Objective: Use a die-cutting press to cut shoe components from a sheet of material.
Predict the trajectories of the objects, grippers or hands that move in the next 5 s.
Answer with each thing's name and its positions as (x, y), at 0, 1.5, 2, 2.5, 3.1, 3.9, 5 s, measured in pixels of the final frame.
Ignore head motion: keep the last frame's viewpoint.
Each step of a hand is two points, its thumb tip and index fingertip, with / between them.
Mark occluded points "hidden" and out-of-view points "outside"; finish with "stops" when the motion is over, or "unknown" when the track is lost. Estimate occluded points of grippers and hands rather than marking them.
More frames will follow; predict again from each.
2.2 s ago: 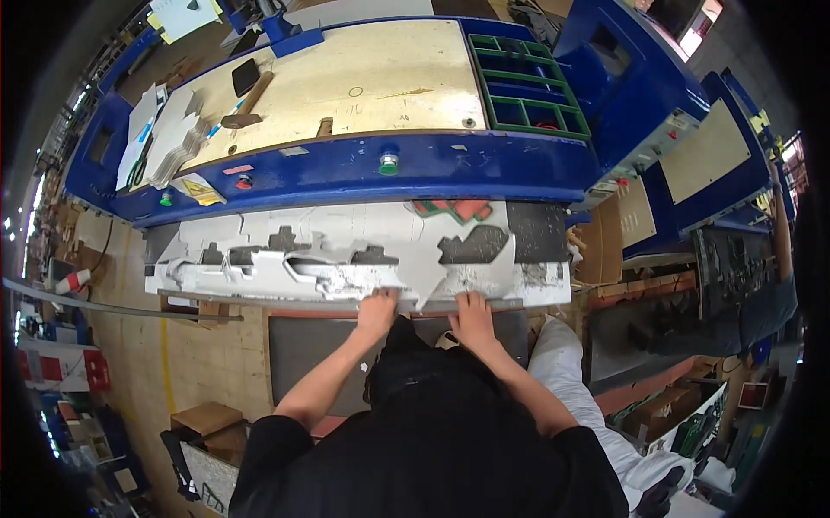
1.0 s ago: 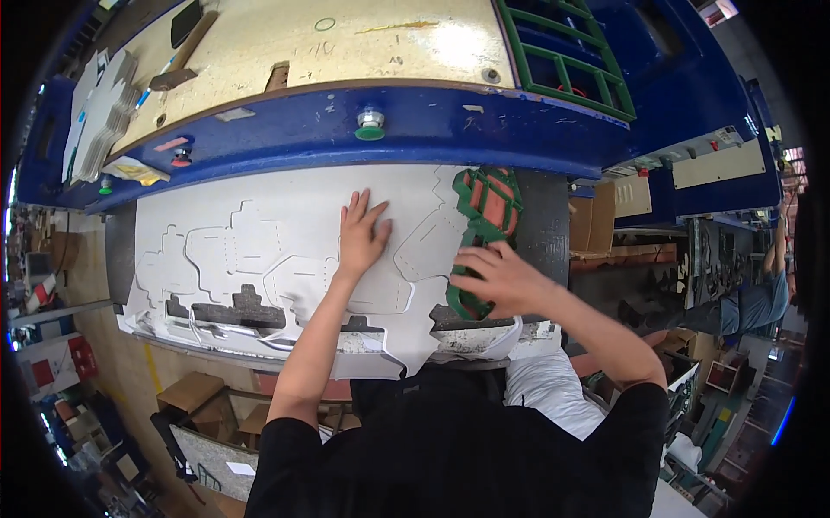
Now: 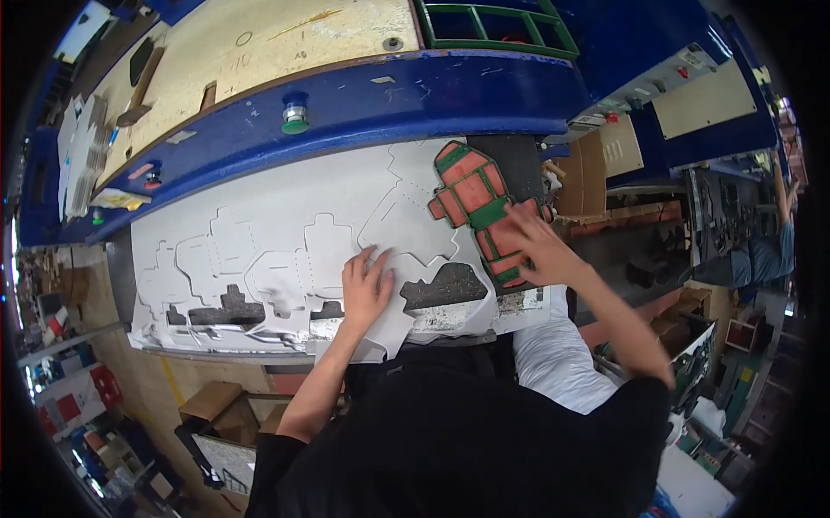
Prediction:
green and red cutting die: (486, 215) (527, 223) stops
bunch of white die-cut pieces: (407, 214) (407, 214) (403, 192) (373, 187) (350, 174) (278, 204) (310, 255)
left hand: (390, 275)/(387, 256) (409, 228)/(386, 199) (388, 190)/(381, 196) (351, 178)/(349, 184) (336, 176)/(333, 185) (278, 219)/(279, 224) (326, 273)/(335, 265)
right hand: (520, 261)/(504, 230) (468, 225)/(449, 230) (467, 235)/(456, 235) (473, 229)/(482, 222) (395, 245)/(402, 240) (376, 238)/(388, 227) (373, 277)/(381, 234)

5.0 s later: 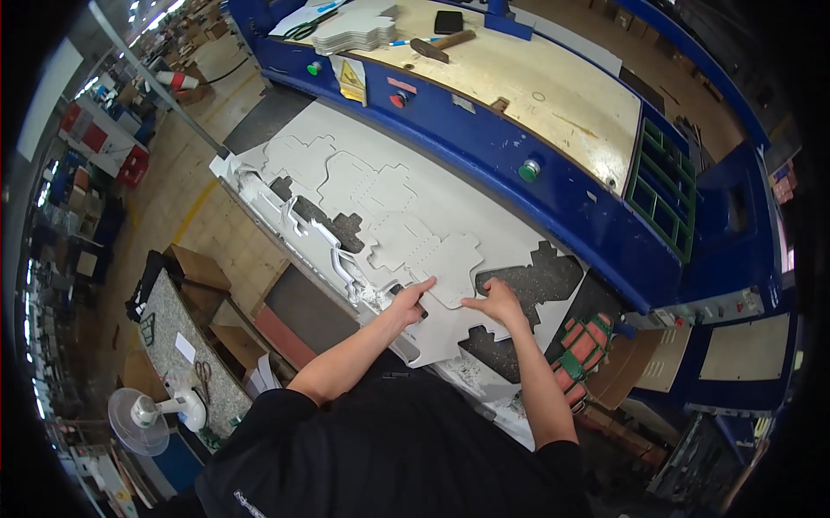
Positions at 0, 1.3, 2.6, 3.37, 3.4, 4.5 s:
bunch of white die-cut pieces: (421, 256) (355, 178) (378, 179) (281, 130) (279, 132) (304, 148)
left hand: (431, 276)/(438, 278) (346, 178)/(356, 182) (371, 187)/(381, 170) (274, 127)/(297, 129) (270, 129)/(292, 132) (308, 157)/(315, 162)
right hand: (464, 306)/(488, 286) (394, 262)/(411, 243) (394, 207)/(395, 204) (366, 208)/(376, 216) (355, 198)/(365, 206) (339, 152)/(340, 163)

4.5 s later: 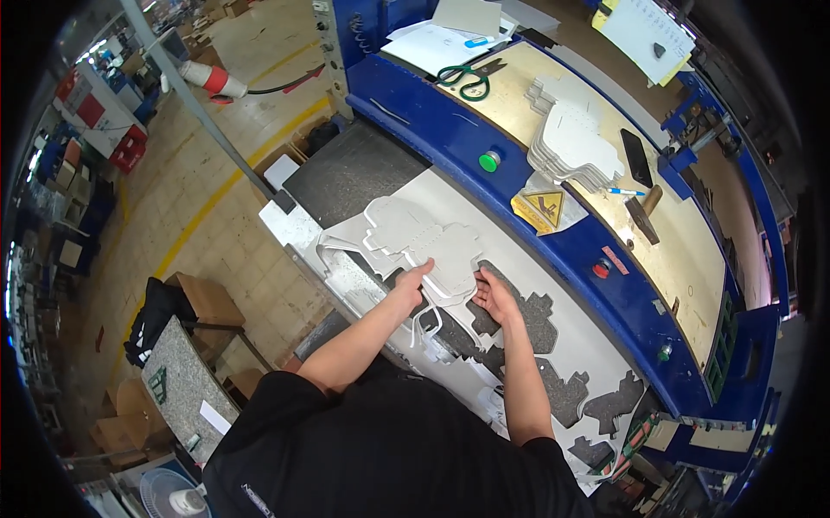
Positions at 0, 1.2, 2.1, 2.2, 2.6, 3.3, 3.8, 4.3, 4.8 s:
green and red cutting die: (635, 440) (635, 440) (635, 440) (635, 440) (635, 440) (635, 440) (635, 440) (630, 438) (648, 473)
large white sheet with cutouts: (499, 291) (499, 291) (499, 291) (499, 291) (499, 291) (499, 291) (499, 291) (522, 343) (498, 350)
bunch of white die-cut pieces: (425, 246) (493, 288) (600, 121) (617, 106) (582, 134) stops
left hand: (430, 260)/(433, 263) (438, 281)/(428, 261) (555, 140)/(546, 125) (583, 113)/(579, 126) (567, 120)/(540, 123) (553, 160)/(578, 104) (545, 334)/(546, 316) (536, 358)/(529, 347) (508, 397)/(500, 392)
right hand: (480, 269)/(472, 277) (508, 336)/(517, 335) (573, 200)/(578, 192) (604, 156)/(595, 153) (625, 181)/(636, 177) (592, 173)/(597, 164) (651, 406)/(657, 404) (616, 441)/(641, 444) (641, 473)/(656, 473)

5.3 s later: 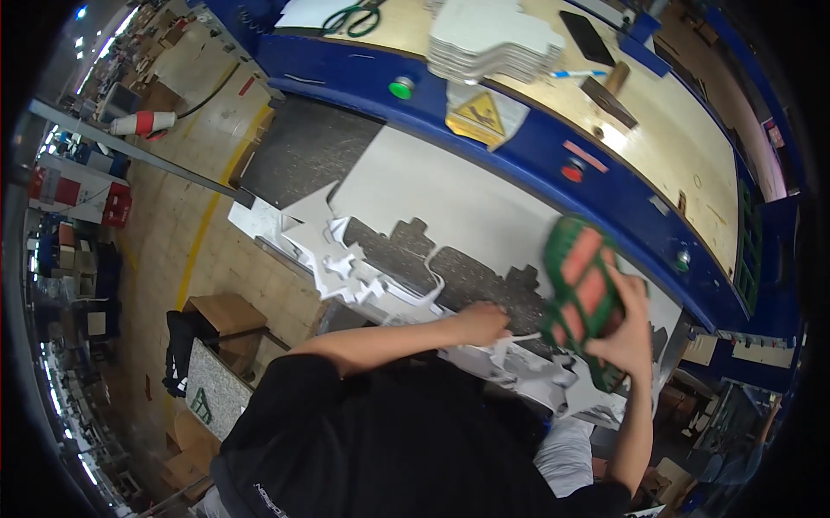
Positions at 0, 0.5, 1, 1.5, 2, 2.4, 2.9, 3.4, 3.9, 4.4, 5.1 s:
green and red cutting die: (586, 298) (407, 182) (425, 192) (425, 193) (424, 190) (438, 165) (438, 165) (438, 165) (438, 165) (438, 165) (411, 197)
large white sheet with cutouts: (473, 259) (475, 220) stops
dark sliding press table: (434, 253) (434, 253) (434, 253) (434, 253) (434, 253) (434, 253) (463, 214) (482, 216) (488, 188) (464, 232) (448, 267)
left hand: (503, 335)/(495, 325) (362, 192)/(362, 156) (368, 195)/(368, 160) (368, 196)/(366, 161) (366, 192)/(366, 160) (380, 180)/(377, 152) (428, 240)/(415, 231) (429, 238)/(429, 233) (449, 232)/(450, 231) (402, 288)/(408, 278) (350, 213)/(383, 163)
right hand: (588, 342)/(609, 273) (415, 216)/(407, 161) (461, 246)/(483, 215) (461, 246)/(483, 214) (465, 241)/(487, 205) (476, 216)/(507, 199) (440, 192)/(447, 215) (454, 230)/(465, 246) (450, 241)/(465, 242) (420, 280)/(444, 293) (371, 206)/(387, 153)

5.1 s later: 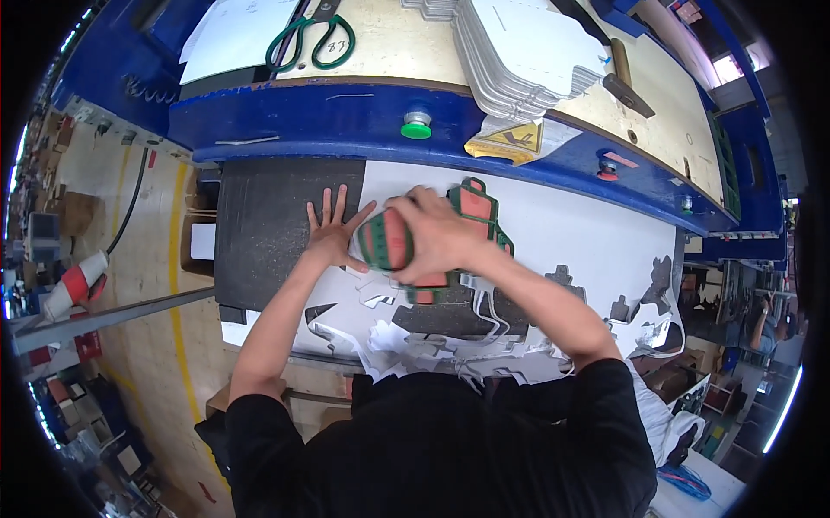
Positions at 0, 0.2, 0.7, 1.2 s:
green and red cutting die: (434, 240) (502, 255) (564, 247) (543, 242)
left hand: (361, 276)/(372, 205) (360, 268)/(370, 198) (479, 272)/(475, 254) (491, 282)/(486, 270)
right hand: (409, 276)/(397, 206) (502, 300)/(512, 221) (623, 241)/(590, 250) (597, 281)/(606, 240)

